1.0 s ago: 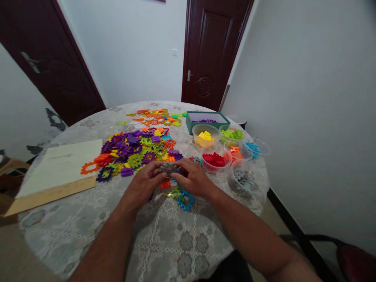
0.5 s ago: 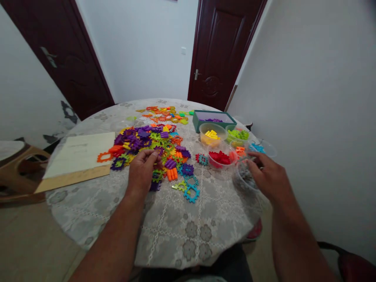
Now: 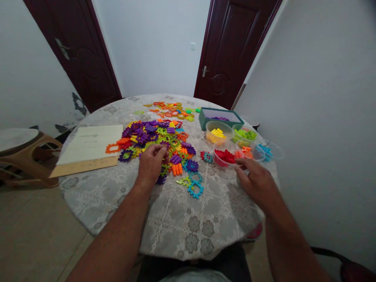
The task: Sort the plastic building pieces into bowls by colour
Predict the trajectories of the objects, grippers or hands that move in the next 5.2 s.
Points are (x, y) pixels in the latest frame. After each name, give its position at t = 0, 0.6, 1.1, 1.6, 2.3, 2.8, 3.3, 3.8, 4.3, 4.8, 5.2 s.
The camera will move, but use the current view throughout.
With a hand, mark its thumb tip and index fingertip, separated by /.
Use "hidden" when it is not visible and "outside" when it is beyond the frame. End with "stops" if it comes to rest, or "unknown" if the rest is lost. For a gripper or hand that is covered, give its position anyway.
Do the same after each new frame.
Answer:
blue square frame piece: (196, 189) (197, 185) (270, 144) (268, 149) hidden hidden hidden hidden hidden hidden hidden
teal square gear frame: (196, 178) (196, 178) (196, 178) (196, 178) (196, 178) (196, 178) (196, 178) (196, 178) (196, 178) (194, 174) (196, 167)
teal lattice gear: (208, 157) (208, 157) (208, 157) (208, 157) (204, 157) (196, 165) (194, 171) (191, 168) (184, 162) (178, 158) (177, 159)
red lattice gear: (204, 156) (204, 156) (204, 156) (204, 156) (201, 156) (198, 156) (195, 159) stops
left hand: (167, 149)/(165, 150) (170, 150)/(170, 152) (169, 149)/(167, 150) (170, 150)/(169, 152) (170, 151)/(170, 153) (169, 152)/(170, 154) (170, 153)/(171, 155) (178, 158)/(178, 156) (184, 163)/(183, 161) (179, 160)/(178, 157) (179, 161)/(179, 158)
right hand: (238, 169)/(235, 164) (204, 186)/(203, 186) (277, 144)/(277, 141) (280, 147)/(274, 142) (204, 167)/(201, 162) (202, 169)/(194, 161) (203, 165)/(198, 157) (195, 169)/(195, 168) (195, 174)/(193, 167) (200, 178)/(199, 178) (202, 163)/(202, 171)

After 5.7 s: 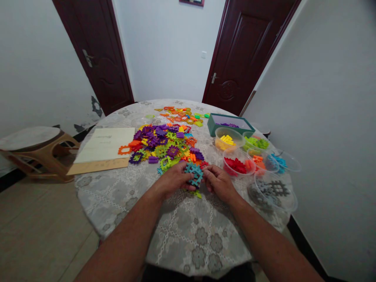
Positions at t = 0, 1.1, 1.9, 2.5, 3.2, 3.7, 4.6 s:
teal square gear frame: (195, 175) (180, 160) (181, 161) (185, 160) (192, 168) (194, 167) (201, 171)
teal lattice gear: (193, 173) (180, 160) (181, 161) (185, 160) (192, 168) (194, 167) (200, 171)
purple gear: hidden (191, 184) (197, 175) (198, 172) (200, 172) hidden hidden
left hand: (198, 176)/(196, 171) (180, 169)/(178, 158) (181, 171)/(181, 158) (185, 164)/(186, 158) (192, 172)/(196, 167) (196, 171)/(197, 167) (200, 172)/(201, 165)
right hand: (204, 171)/(203, 174) (194, 189)/(193, 177) (203, 174)/(204, 172) (202, 174)/(201, 171) (203, 171)/(202, 169) (202, 173)/(201, 164) (207, 167)/(208, 172)

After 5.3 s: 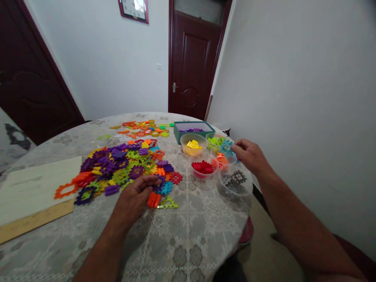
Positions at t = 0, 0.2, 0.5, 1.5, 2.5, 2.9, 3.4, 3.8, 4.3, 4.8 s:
teal square gear frame: (227, 146) (240, 146) (240, 149) (234, 157) hidden hidden hidden hidden hidden hidden
teal lattice gear: (227, 146) (240, 146) (240, 149) (234, 157) hidden hidden hidden hidden hidden hidden
purple gear: (159, 184) (157, 183) (154, 180) (139, 178) (134, 179) (131, 181) (133, 180) (141, 184) (135, 182) (137, 181)
purple gear: (167, 168) (167, 168) (167, 168) (167, 168) (167, 168) (165, 169) (161, 173) (145, 183) (136, 180) (137, 180)
left hand: (158, 187)/(158, 180) (157, 186)/(157, 177) (157, 183)/(152, 170) (144, 181)/(140, 176) (135, 181)/(133, 175) (132, 181)/(129, 176) (137, 180)/(134, 175) (144, 181)/(141, 175) (137, 184)/(134, 173) (141, 190)/(137, 173)
right hand: (231, 146)/(233, 149) (245, 145)/(246, 149) (246, 148)/(247, 152) (170, 195)/(169, 189) (172, 185)/(166, 176) (168, 175)/(169, 172) (167, 171)/(165, 175) (152, 178)/(151, 181) (165, 173)/(163, 166) (168, 168)/(167, 170)

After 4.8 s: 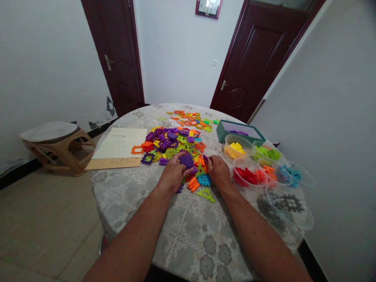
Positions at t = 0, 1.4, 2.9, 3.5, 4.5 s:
purple gear: (186, 161) (203, 163) hidden hidden hidden
purple gear: (186, 160) (203, 163) hidden hidden hidden
orange ridged block: (193, 184) (193, 184) (193, 184) (201, 176) (200, 169)
left hand: (188, 169)/(187, 153) (202, 169)/(202, 154) (177, 155)/(177, 152) (172, 154)/(171, 150) (180, 191)/(175, 177)
right hand: (209, 160)/(207, 161) (205, 169)/(203, 161) (197, 186)/(190, 176) (201, 178)/(200, 178) (200, 170)/(197, 164)

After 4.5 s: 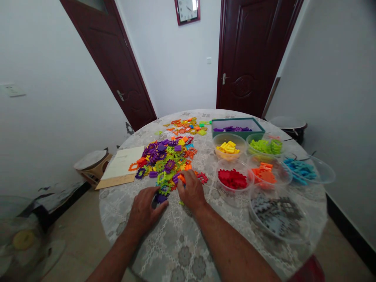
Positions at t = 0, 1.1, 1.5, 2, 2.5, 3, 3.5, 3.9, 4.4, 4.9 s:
purple gear: (161, 198) (166, 201) (160, 198) (157, 191) (161, 191) (156, 191) stops
orange ridged block: (182, 179) (187, 178) (184, 176) (184, 177) (193, 173) (193, 173) (184, 179) (182, 177) (270, 156) (260, 180)
left hand: (165, 202)/(160, 189) (169, 206)/(172, 192) (165, 204)/(162, 184) (164, 197)/(155, 179) (164, 195)/(164, 183) (158, 195)/(160, 181) (156, 191)/(160, 183) stops
right hand: (182, 180)/(179, 174) (188, 182)/(185, 175) (185, 182)/(183, 172) (183, 182)/(182, 171) (196, 180)/(190, 165) (192, 176)/(192, 165) (183, 184)/(182, 173) (189, 182)/(184, 173) (271, 160)/(269, 151) (199, 184)/(194, 175)

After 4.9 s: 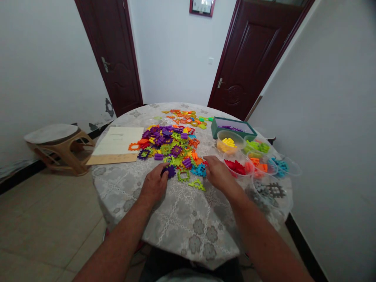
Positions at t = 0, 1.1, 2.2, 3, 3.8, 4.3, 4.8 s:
red lattice gear: hidden (207, 166) (231, 150) (231, 160) stops
lime green triangle piece: (197, 185) (197, 185) (197, 185) (197, 185) (197, 185) (182, 179) (182, 179)
lime green square frame: (184, 175) (184, 175) (184, 175) (184, 175) (184, 175) (178, 176) (172, 176)
left hand: (167, 172)/(170, 165) (166, 172)/(168, 163) (167, 172)/(169, 165) (167, 172)/(170, 166) (167, 172)/(170, 166) (168, 173)/(170, 170) (177, 180)/(176, 169)
right hand: (209, 168)/(203, 161) (207, 167)/(204, 162) (234, 156)/(233, 148) (206, 166)/(200, 158) (198, 170)/(195, 163) (186, 184)/(181, 177) (183, 185)/(178, 173)

